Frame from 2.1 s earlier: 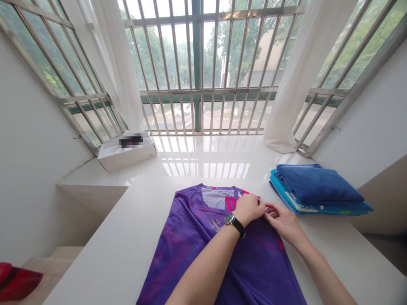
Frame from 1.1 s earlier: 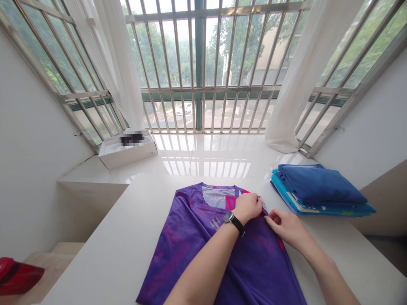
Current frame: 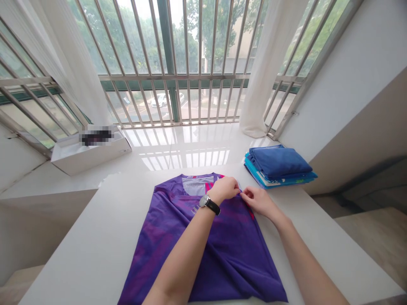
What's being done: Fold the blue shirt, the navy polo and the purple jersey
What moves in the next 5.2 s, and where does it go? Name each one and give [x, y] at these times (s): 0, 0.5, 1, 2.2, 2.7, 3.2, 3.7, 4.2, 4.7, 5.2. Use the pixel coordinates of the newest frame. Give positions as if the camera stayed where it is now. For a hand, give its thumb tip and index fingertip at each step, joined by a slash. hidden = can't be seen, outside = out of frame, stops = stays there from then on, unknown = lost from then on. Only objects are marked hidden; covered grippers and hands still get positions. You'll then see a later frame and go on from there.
left hand: [237, 191]/[236, 194] [242, 202]/[242, 200] [240, 199]/[242, 198] [242, 184]/[244, 180] [168, 184]/[170, 183] [163, 191]/[166, 187] [162, 192]/[164, 189] [159, 198]/[162, 193] [158, 196]/[160, 193] [157, 195]/[160, 192]
right hand: [241, 194]/[244, 199] [244, 195]/[246, 199] [241, 194]/[244, 198] [242, 189]/[241, 192] [234, 185]/[236, 186] [233, 189]/[234, 188] [230, 185]/[235, 185] [231, 192]/[232, 192] [229, 187]/[230, 188] [228, 187]/[230, 187]

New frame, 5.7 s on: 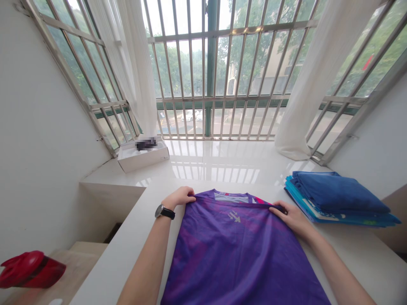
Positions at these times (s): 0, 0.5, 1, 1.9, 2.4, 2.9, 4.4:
left hand: [194, 200]/[194, 201] [195, 196]/[193, 197] [193, 196]/[191, 198] [192, 196]/[190, 197] [196, 194]/[194, 195] [197, 202]/[197, 202] [205, 217]/[200, 200]
right hand: [269, 208]/[270, 209] [269, 206]/[270, 206] [270, 205]/[272, 207] [270, 205]/[272, 207] [273, 203]/[275, 202] [266, 207]/[270, 211] [258, 224]/[263, 208]

